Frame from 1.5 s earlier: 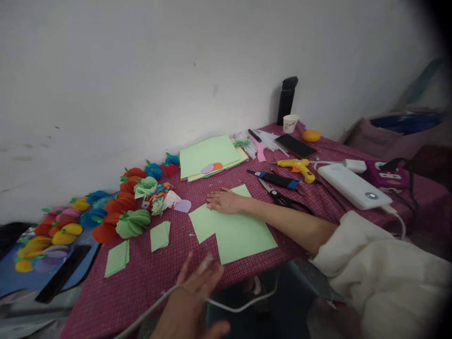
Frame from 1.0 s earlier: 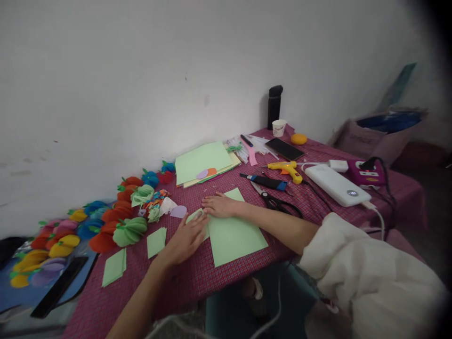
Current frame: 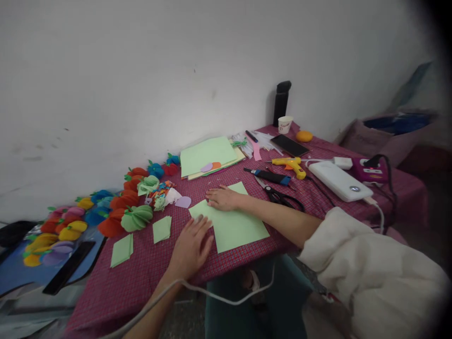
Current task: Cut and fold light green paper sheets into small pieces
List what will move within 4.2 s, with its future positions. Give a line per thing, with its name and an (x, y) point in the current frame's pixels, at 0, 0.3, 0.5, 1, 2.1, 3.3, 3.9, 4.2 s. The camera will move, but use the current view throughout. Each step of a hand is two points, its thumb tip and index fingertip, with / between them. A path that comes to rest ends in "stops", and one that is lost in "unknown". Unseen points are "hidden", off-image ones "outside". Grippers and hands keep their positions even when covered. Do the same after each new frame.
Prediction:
large light green paper sheet: (237, 221) (237, 221) (237, 221) (237, 221) (235, 215) (239, 169) (241, 220) (242, 219)
small light green paper piece: (201, 213) (198, 213) (196, 211) (194, 214) (203, 218) (198, 201) (201, 202) (202, 201)
left hand: (212, 243)/(215, 226) (228, 237)/(224, 216) (227, 239)/(223, 217) (226, 228)/(220, 207) (198, 212)/(190, 209) unknown
right hand: (209, 203)/(205, 198) (207, 209)/(204, 199) (204, 213)/(204, 201) (220, 191)/(222, 178) (226, 265)/(220, 238) (262, 167)/(254, 163) (266, 206)/(265, 196) (264, 202)/(262, 194)

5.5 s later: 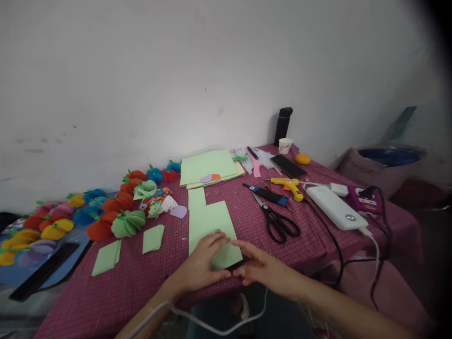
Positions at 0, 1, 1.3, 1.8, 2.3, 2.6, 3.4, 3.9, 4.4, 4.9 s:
blue and black utility knife: (269, 195) (269, 195) (269, 195) (263, 193) (285, 252) (292, 310) (276, 288) (275, 275) (279, 274) (270, 267)
left hand: (227, 276)/(230, 241) (227, 273)/(230, 251) (225, 268)/(229, 256) (225, 264)/(227, 266) (226, 269)/(231, 265) (226, 267)/(230, 268) (232, 261)/(237, 245) (245, 260)/(245, 235) (251, 274)/(245, 234) unknown
right hand: (241, 273)/(232, 243) (278, 230)/(278, 217) (277, 227)/(276, 214) (270, 200)/(268, 191) (298, 266)/(282, 239) (312, 332)/(285, 296) (291, 305)/(271, 275) (284, 289)/(271, 261) (288, 288)/(273, 263) (278, 278)/(263, 256)

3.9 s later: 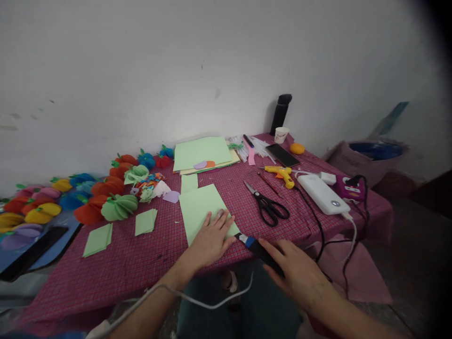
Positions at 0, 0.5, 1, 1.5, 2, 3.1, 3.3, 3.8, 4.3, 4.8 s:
blue and black utility knife: (263, 253) (266, 252) (258, 246) (261, 244) (261, 240) (258, 231) (255, 230) (255, 228) (255, 228) (252, 223)
left hand: (236, 240)/(237, 219) (241, 252)/(237, 218) unknown
right hand: (270, 265)/(260, 241) (274, 263)/(261, 243) (265, 255)/(253, 237) (269, 252)/(257, 235) (268, 248)/(257, 232) (265, 239)/(254, 224) (262, 238)/(252, 223) (261, 235)/(251, 220) (261, 235)/(252, 221) (256, 230)/(247, 217)

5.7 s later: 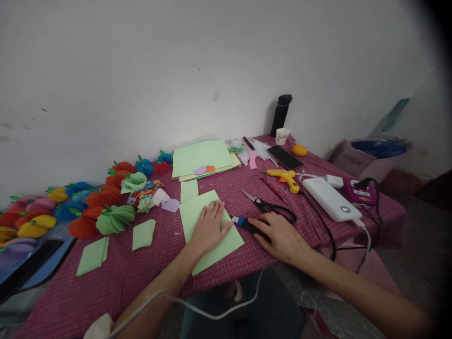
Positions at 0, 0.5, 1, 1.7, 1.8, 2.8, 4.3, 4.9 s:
blue and black utility knife: (253, 228) (247, 223) (248, 220) (245, 216) (245, 216) (241, 213) (239, 210) (239, 209)
right hand: (259, 235)/(249, 221) (251, 229)/(242, 216) (253, 227)/(245, 214) (249, 222)/(242, 210) (249, 222)/(242, 211) (243, 218)/(237, 207) (240, 214)/(235, 202) (241, 213)/(236, 202)

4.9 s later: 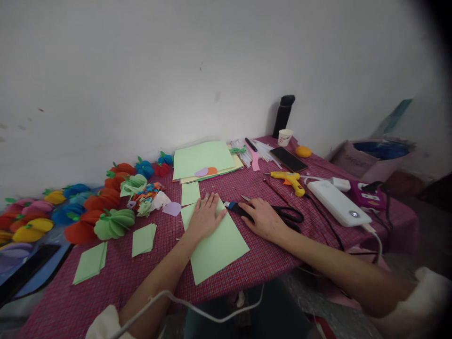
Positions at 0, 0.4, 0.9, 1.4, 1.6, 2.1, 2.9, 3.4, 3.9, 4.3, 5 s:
large light green paper sheet: hidden hidden hidden (213, 236) (213, 236) (212, 236) (212, 237) (214, 239) (212, 239) (212, 236) (213, 265)
blue and black utility knife: (243, 213) (239, 210) (239, 209) (238, 207) (239, 205) (256, 193) (268, 192) stops
right hand: (245, 217)/(239, 205) (239, 215)/(236, 203) (241, 214)/(237, 202) (238, 210)/(236, 199) (240, 210)/(237, 199) (258, 197)/(259, 188) (228, 200)/(225, 195) (213, 203)/(212, 197) (216, 203)/(211, 198) (217, 203)/(215, 201) (224, 222)/(220, 215)

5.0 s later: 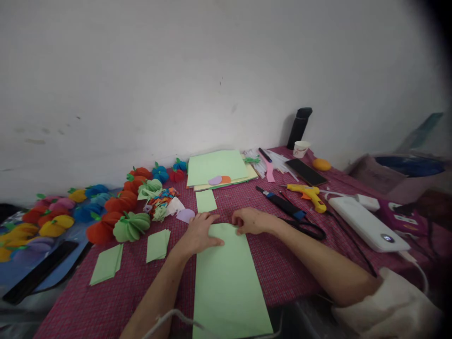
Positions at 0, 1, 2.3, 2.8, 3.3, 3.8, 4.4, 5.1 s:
large light green paper sheet: (227, 281) (242, 232) (241, 237) (245, 239) (245, 240) (246, 241) (246, 243) (249, 231)
left hand: (222, 244)/(220, 217) (210, 209)/(208, 204) (210, 211)/(211, 210) (211, 212)/(213, 211) (212, 212)/(213, 211) (212, 212)/(214, 212) (213, 211)/(212, 211) (205, 209)/(206, 202)
right hand: (238, 234)/(234, 225) (245, 198)/(251, 203) (245, 200)/(242, 203) (245, 200)/(238, 193) (245, 202)/(238, 198) (243, 206)/(239, 201) (242, 202)/(236, 201) (247, 192)/(252, 197)

